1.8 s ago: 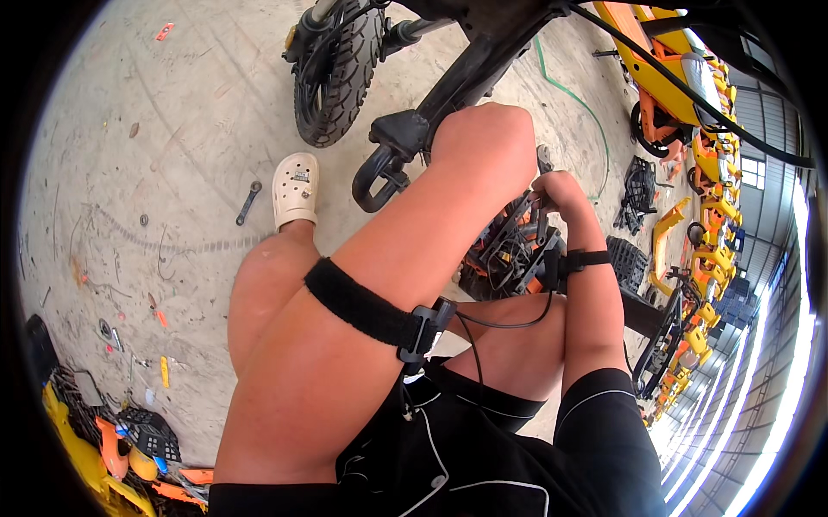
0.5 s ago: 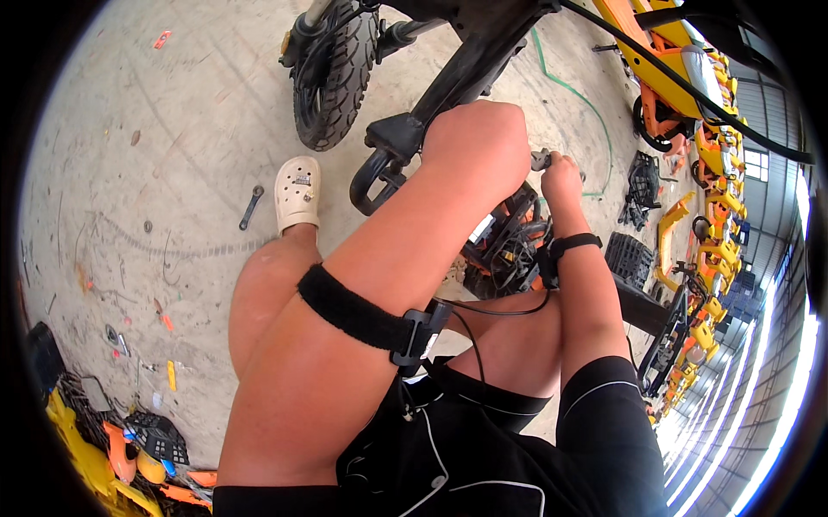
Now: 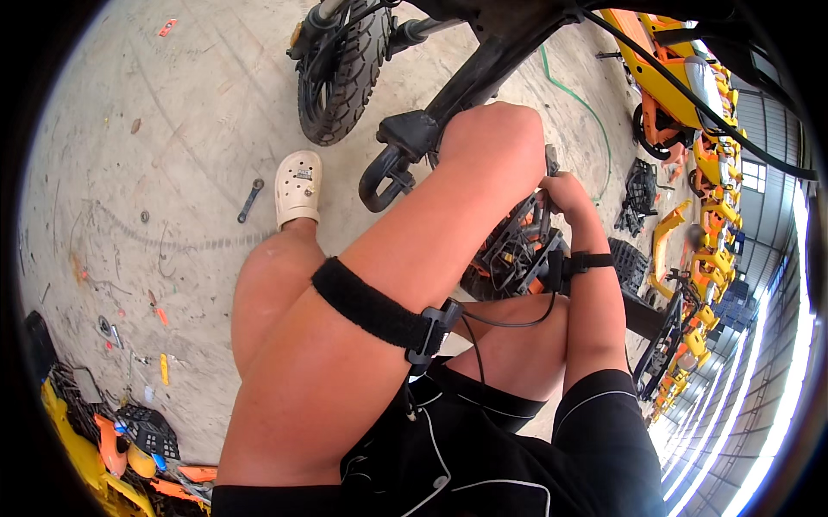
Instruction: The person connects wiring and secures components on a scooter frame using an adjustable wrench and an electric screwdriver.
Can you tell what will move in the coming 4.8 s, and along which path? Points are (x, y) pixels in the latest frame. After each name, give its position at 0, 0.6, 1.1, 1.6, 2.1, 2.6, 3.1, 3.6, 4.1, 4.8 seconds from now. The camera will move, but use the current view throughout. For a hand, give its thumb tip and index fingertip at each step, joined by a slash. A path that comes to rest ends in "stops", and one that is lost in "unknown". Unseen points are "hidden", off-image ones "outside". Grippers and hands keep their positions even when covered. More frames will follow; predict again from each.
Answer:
metal wrench with hex bit: (552, 178) (544, 183) (546, 180) (563, 163) (547, 187) (551, 178) (555, 170) (552, 177) (543, 183) (549, 177)
right hand: (538, 182)/(542, 194) (527, 182)/(528, 195) (541, 187)/(542, 191) (557, 170)/(562, 166) (536, 187)/(537, 200) (523, 175)/(518, 186) (555, 176)/(555, 169) (542, 177)/(543, 186) (530, 182)/(526, 192) (524, 171)/(516, 185)

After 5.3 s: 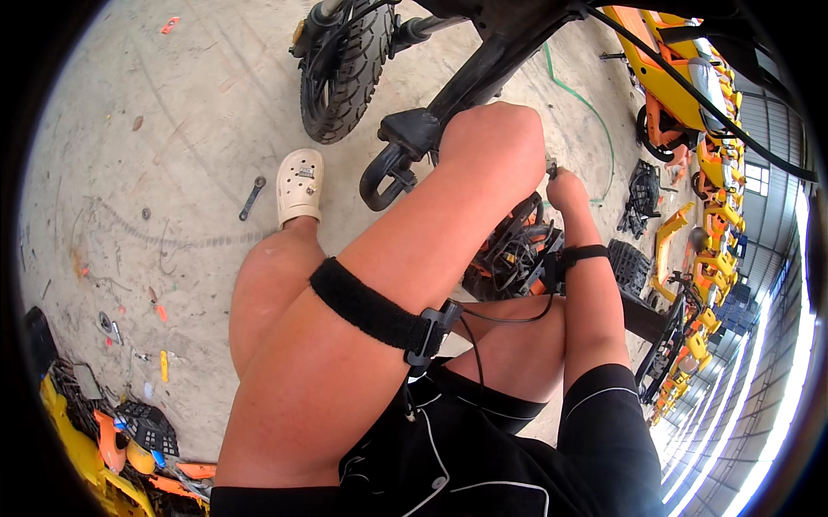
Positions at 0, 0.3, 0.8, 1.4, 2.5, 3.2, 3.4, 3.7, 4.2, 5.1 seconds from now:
metal wrench with hex bit: (555, 174) (571, 157) (552, 182) (546, 187) (575, 157) (548, 182) (547, 182) (540, 179) (549, 176) (547, 197)
right hand: (555, 182)/(554, 178) (566, 161)/(559, 153) (540, 185)/(538, 192) (534, 185)/(530, 190) (569, 162)/(567, 155) (535, 190)/(536, 201) (533, 189)/(534, 202) (525, 171)/(521, 183) (546, 183)/(550, 184) (536, 185)/(537, 197)

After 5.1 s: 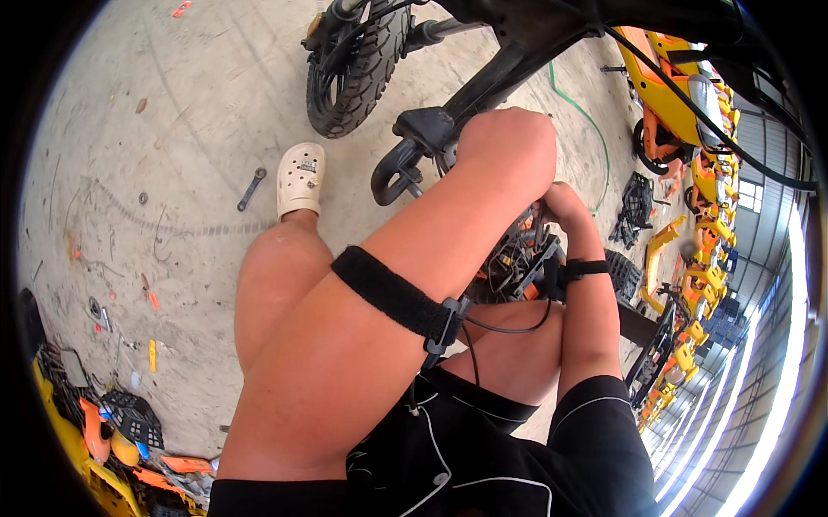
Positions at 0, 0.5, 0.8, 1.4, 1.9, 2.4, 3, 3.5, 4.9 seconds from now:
metal wrench with hex bit: (545, 203) (543, 203) (549, 190) (559, 172) (549, 189) (544, 188) (536, 186) (544, 177) (612, 196)
left hand: (533, 150)/(524, 148) (531, 153)/(521, 152) (531, 154)/(520, 152) (517, 148)/(506, 147) (526, 150)/(515, 152) unknown
right hand: (534, 191)/(534, 202) (533, 191)/(533, 203) (525, 184)/(522, 198) (558, 175)/(554, 169) (538, 192)/(540, 202) (534, 192)/(535, 201) (526, 185)/(520, 190) (545, 187)/(547, 185) (607, 203)/(595, 199)

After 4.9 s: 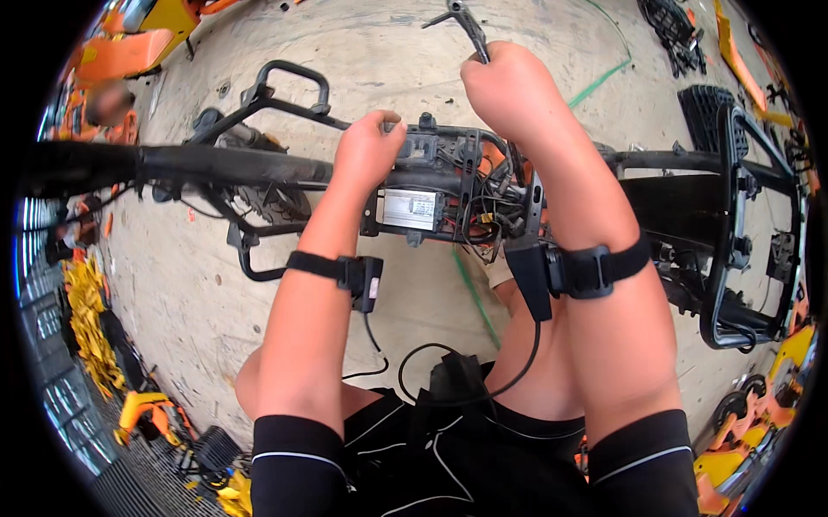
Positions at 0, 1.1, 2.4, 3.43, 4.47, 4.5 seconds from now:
metal wrench with hex bit: (483, 54) hidden (521, 154) hidden (512, 117) (512, 117)
left hand: (404, 129)/(392, 122) (424, 120)/(418, 114) (436, 126)/(423, 123) (443, 410)/(443, 412) (387, 192)/(364, 203) (367, 184)/(346, 201)
right hand: (477, 72)/(476, 80) (467, 53)/(466, 65) (482, 64)/(489, 80) (475, 98)/(489, 121) (478, 40)/(477, 49) (476, 37)/(477, 46)

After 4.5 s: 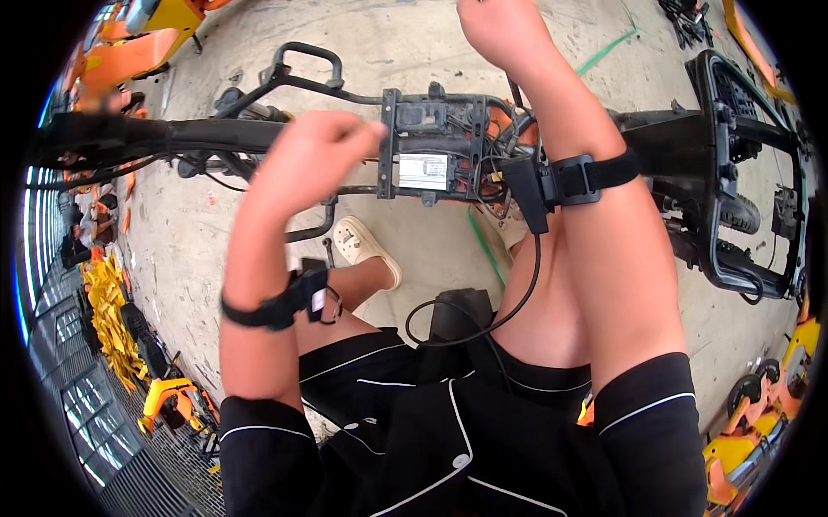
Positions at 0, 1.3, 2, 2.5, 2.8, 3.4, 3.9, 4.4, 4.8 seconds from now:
metal wrench with hex bit: (512, 80) (346, 64) (569, 100) (572, 101) (562, 99) (531, 80) (535, 75) (544, 58) (567, 56)
left hand: (381, 141)/(362, 159) (355, 116)/(358, 120) (418, 114)/(405, 111) (428, 91)/(421, 84) (428, 87)/(415, 88) stops
right hand: (471, 10)/(475, 19) (298, 62)/(322, 67) (558, 106)/(559, 114) (563, 103)/(557, 119) (552, 101)/(548, 118) (523, 83)/(519, 101) (525, 74)/(523, 91) (537, 65)/(530, 80) (559, 63)/(548, 77)

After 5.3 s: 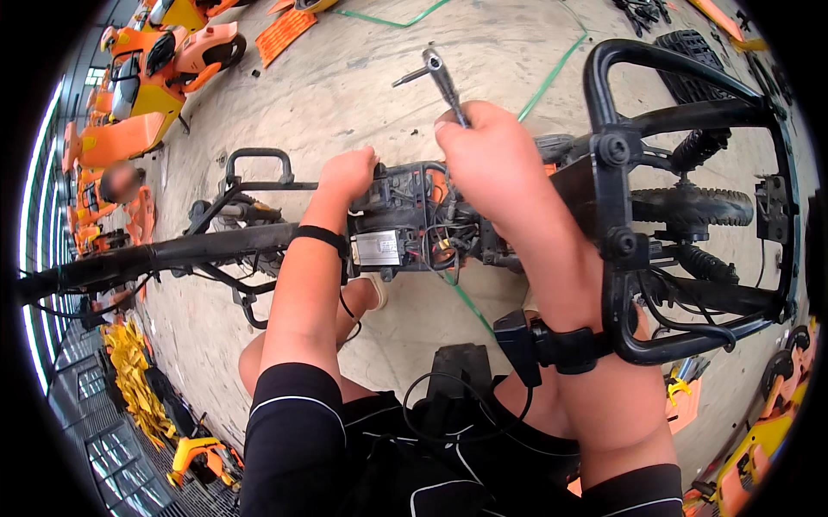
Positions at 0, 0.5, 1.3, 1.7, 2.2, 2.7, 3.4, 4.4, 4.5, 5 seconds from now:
metal wrench with hex bit: (461, 116) (448, 121) (448, 121) (445, 123) (440, 123) (439, 124) (444, 125) stops
right hand: (449, 126)/(451, 141) (441, 127)/(448, 141) (443, 123)/(449, 136) (440, 126)/(448, 140) (435, 129)/(440, 140) (437, 133)/(444, 144) (436, 133)/(445, 144) (439, 140)/(450, 151) stops

